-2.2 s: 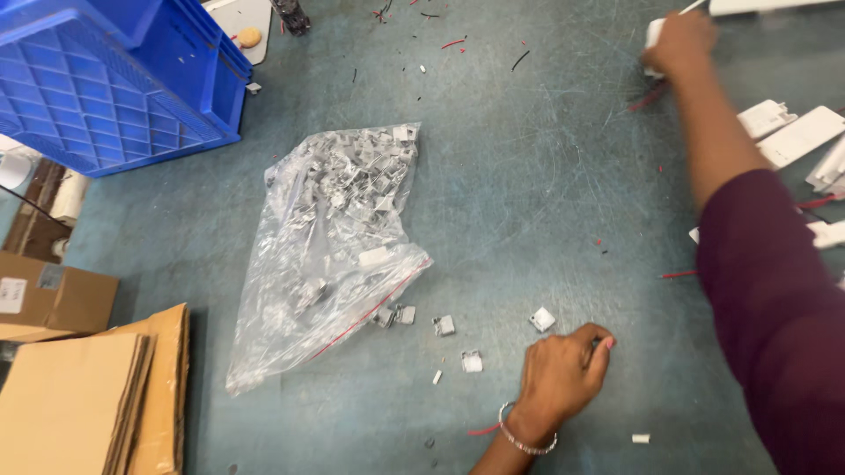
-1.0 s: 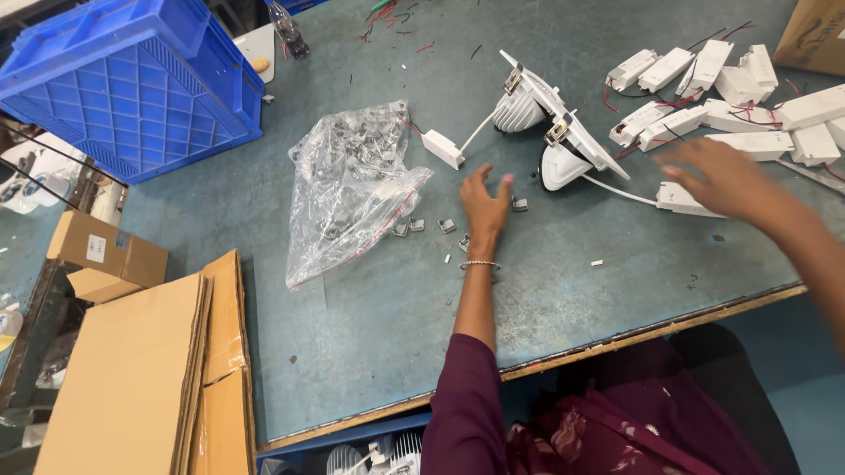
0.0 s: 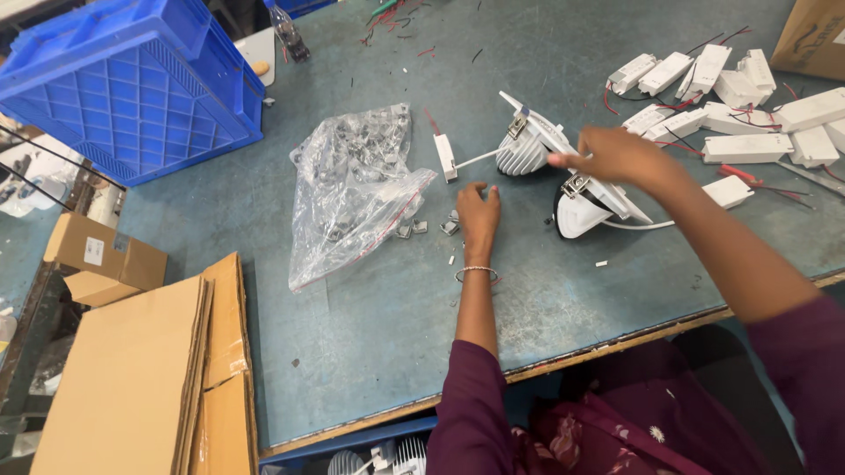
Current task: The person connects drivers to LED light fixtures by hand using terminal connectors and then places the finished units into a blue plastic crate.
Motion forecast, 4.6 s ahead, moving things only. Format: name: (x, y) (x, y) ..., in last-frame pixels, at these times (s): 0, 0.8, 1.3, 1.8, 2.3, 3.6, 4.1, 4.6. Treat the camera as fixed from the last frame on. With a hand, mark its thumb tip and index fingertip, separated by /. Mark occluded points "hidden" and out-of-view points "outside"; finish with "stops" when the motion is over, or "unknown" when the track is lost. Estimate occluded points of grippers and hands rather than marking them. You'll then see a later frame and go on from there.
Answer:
white twin LED fixture with black rings: (568, 169) (626, 94) (711, 148) (689, 158) hidden (639, 175) stops
white LED driver with red and black wires: (723, 194) (639, 220) (538, 262) (556, 262) (571, 265) (579, 292) (578, 291) (581, 301)
white LED driver with red and black wires: (446, 157) (501, 115) (598, 232) (608, 205) (582, 222) stops
small grey terminal cap: (450, 227) (450, 227) (450, 227) (450, 227) (450, 227) (665, 268) (662, 275) (643, 262)
left hand: (494, 188)/(480, 184) (577, 253)/(570, 185) (557, 275)/(578, 265) (567, 269)/(561, 269) (565, 255)/(565, 246) (593, 289)/(600, 276) (590, 289)/(599, 276) (592, 295)/(593, 280)
right hand: (555, 167)/(588, 159) (617, 52)/(651, 35) (735, 111)/(764, 118) (696, 123)/(722, 133) unknown

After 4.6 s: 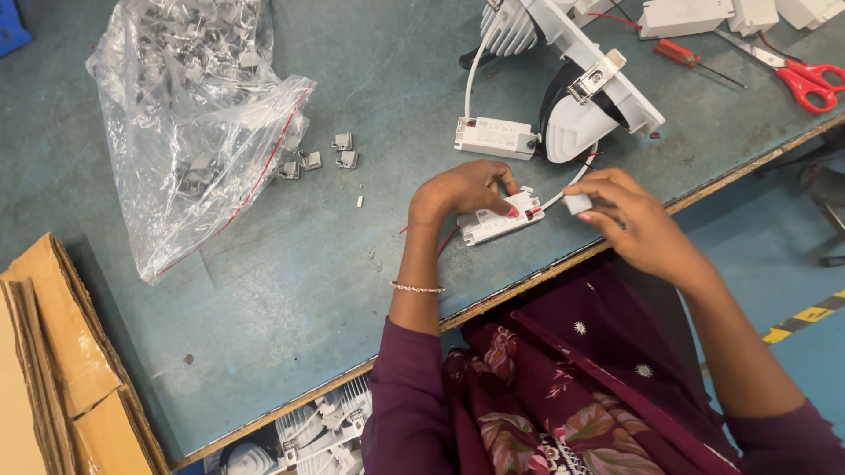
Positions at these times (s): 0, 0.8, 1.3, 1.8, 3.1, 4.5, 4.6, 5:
white LED driver with red and black wires: (500, 218) (501, 219) (492, 217) (511, 190) (512, 191) (515, 209) (515, 209) (512, 203)
small grey terminal cap: (577, 202) (537, 204) (532, 198) (528, 193) (554, 193) hidden hidden hidden
left hand: (512, 218)/(513, 196) (512, 218)/(512, 197) (516, 226)/(508, 189) (534, 211)/(527, 182) (549, 200)/(552, 175) (555, 231)/(563, 199) (557, 231)/(564, 199) (542, 226)/(555, 194)
right hand: (584, 219)/(567, 193) (543, 224)/(534, 197) (537, 218)/(525, 197) (528, 213)/(531, 183) (540, 222)/(548, 189) (555, 224)/(564, 200) stops

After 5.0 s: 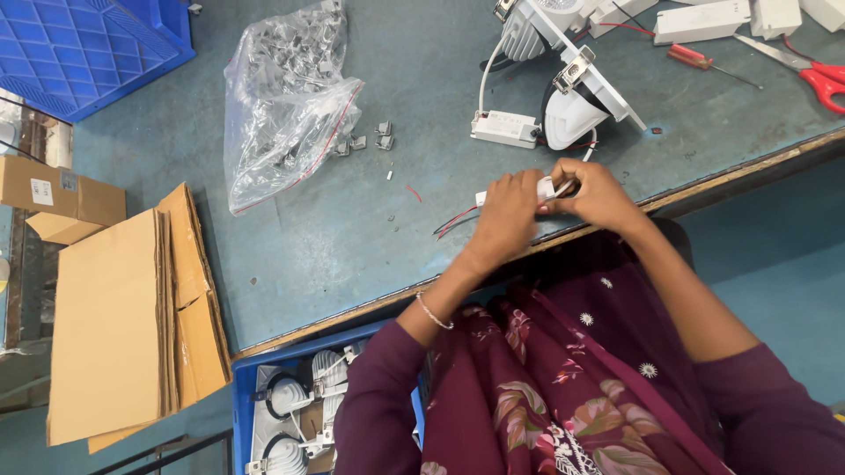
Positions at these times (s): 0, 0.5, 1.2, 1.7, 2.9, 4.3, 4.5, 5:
white LED driver with red and black wires: (515, 193) (513, 193) (514, 210) stops
white LED driver with red and black wires: (506, 129) (506, 129) (506, 129) (506, 129) (506, 129) (437, 121) stops
small grey terminal cap: (385, 142) (385, 142) (403, 130) (416, 121) (441, 101) (444, 103) stops
left hand: (530, 207)/(539, 178) (536, 213)/(538, 181) (433, 136)/(413, 125) (424, 115)/(417, 121) (436, 97)/(445, 104) (436, 133)/(430, 102) stops
right hand: (543, 210)/(552, 192) (542, 209)/(553, 192) (537, 198)/(532, 184) (547, 180)/(550, 177) (439, 104)/(438, 91) (452, 113)/(449, 100) stops

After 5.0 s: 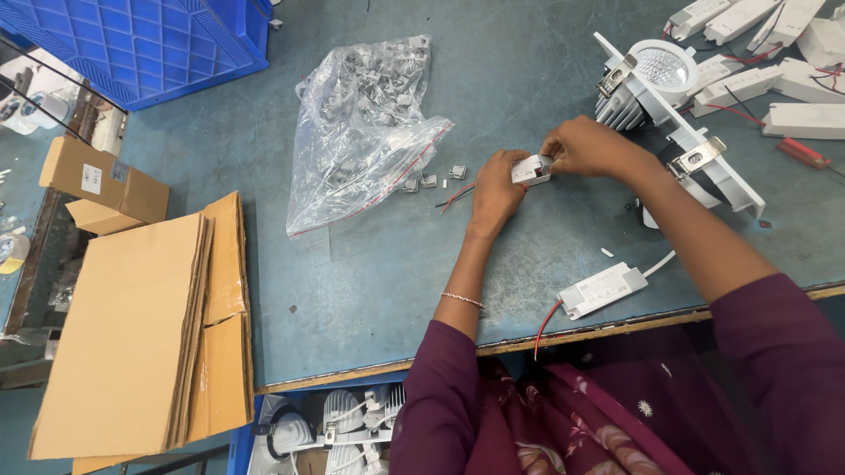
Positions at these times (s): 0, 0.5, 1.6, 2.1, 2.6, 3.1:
white LED driver with red and black wires: (527, 170) (526, 175) (519, 161) (531, 177) (537, 172) (546, 181)
left hand: (526, 185)/(525, 154) (524, 188)/(525, 157) (516, 171)/(520, 141) (541, 193)/(533, 169) (539, 176)/(539, 163) (553, 182)/(548, 162)
right hand: (553, 170)/(546, 156) (549, 182)/(541, 162) (531, 180)/(532, 151) (544, 186)/(545, 163) (538, 180)/(553, 167) (554, 198)/(562, 176)

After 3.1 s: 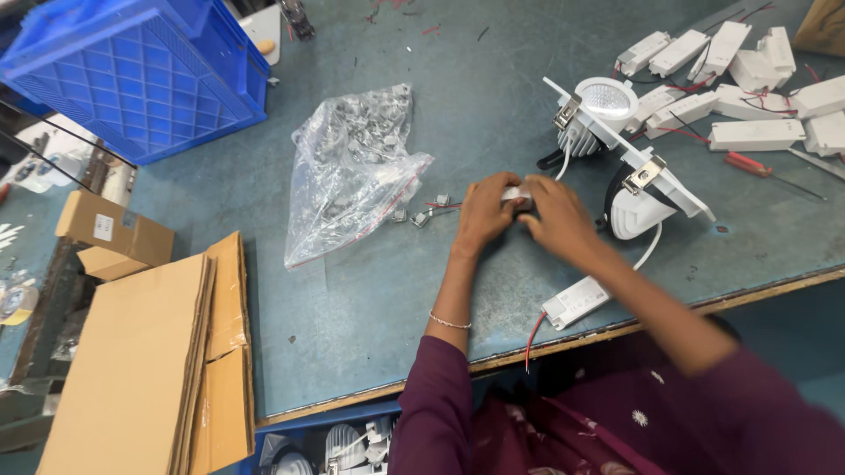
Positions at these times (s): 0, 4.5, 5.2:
white twin LED fixture with black rings: (623, 153) outside hidden
left hand: (522, 198)/(516, 181) outside (661, 349)/(699, 354)
right hand: (523, 212)/(528, 192) (542, 251)/(542, 256) (597, 226)/(589, 234)

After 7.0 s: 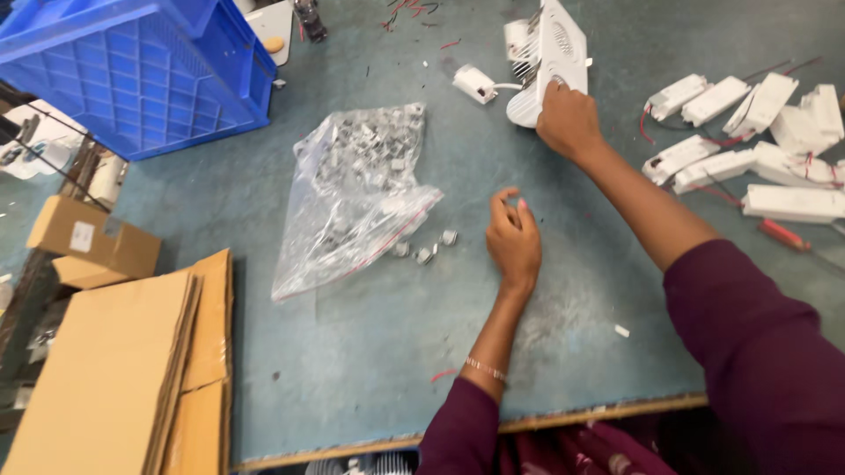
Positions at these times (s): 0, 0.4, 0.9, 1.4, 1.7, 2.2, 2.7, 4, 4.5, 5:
all-white twin LED fixture: (552, 63) (577, 164) (712, 226) (722, 234) (722, 234) (722, 234) (722, 234) (694, 239) (612, 218) (581, 221)
white LED driver with red and black wires: (475, 84) (483, 204) (599, 260) (611, 285) (622, 335) (619, 342) (619, 342) (686, 378) (728, 297) (706, 289)
white LED driver with red and black wires: (518, 40) (469, 162) (544, 219) (553, 231) (553, 231) (553, 231) (553, 231) (553, 231) (533, 300) (544, 337)
small grey terminal cap: (449, 237) (449, 237) (449, 237) (512, 250) (565, 260) (631, 307) (639, 320) hidden hidden hidden
left hand: (520, 205)/(513, 192) (512, 226)/(472, 179) (543, 261)/(513, 214) (447, 259)/(454, 243) (576, 268)/(581, 246) (623, 313)/(632, 267) (646, 326)/(650, 283) (611, 201)/(606, 191) (567, 254)/(549, 240) (555, 358)/(532, 319)
right hand: (551, 109)/(557, 99) (622, 224)/(624, 216) (824, 277)/(817, 274) (609, 317)/(618, 279) (607, 361)/(601, 322) (646, 343)/(649, 313) (659, 343)/(657, 323) (668, 382)/(682, 351) (721, 305)/(714, 279) (700, 294)/(691, 274)

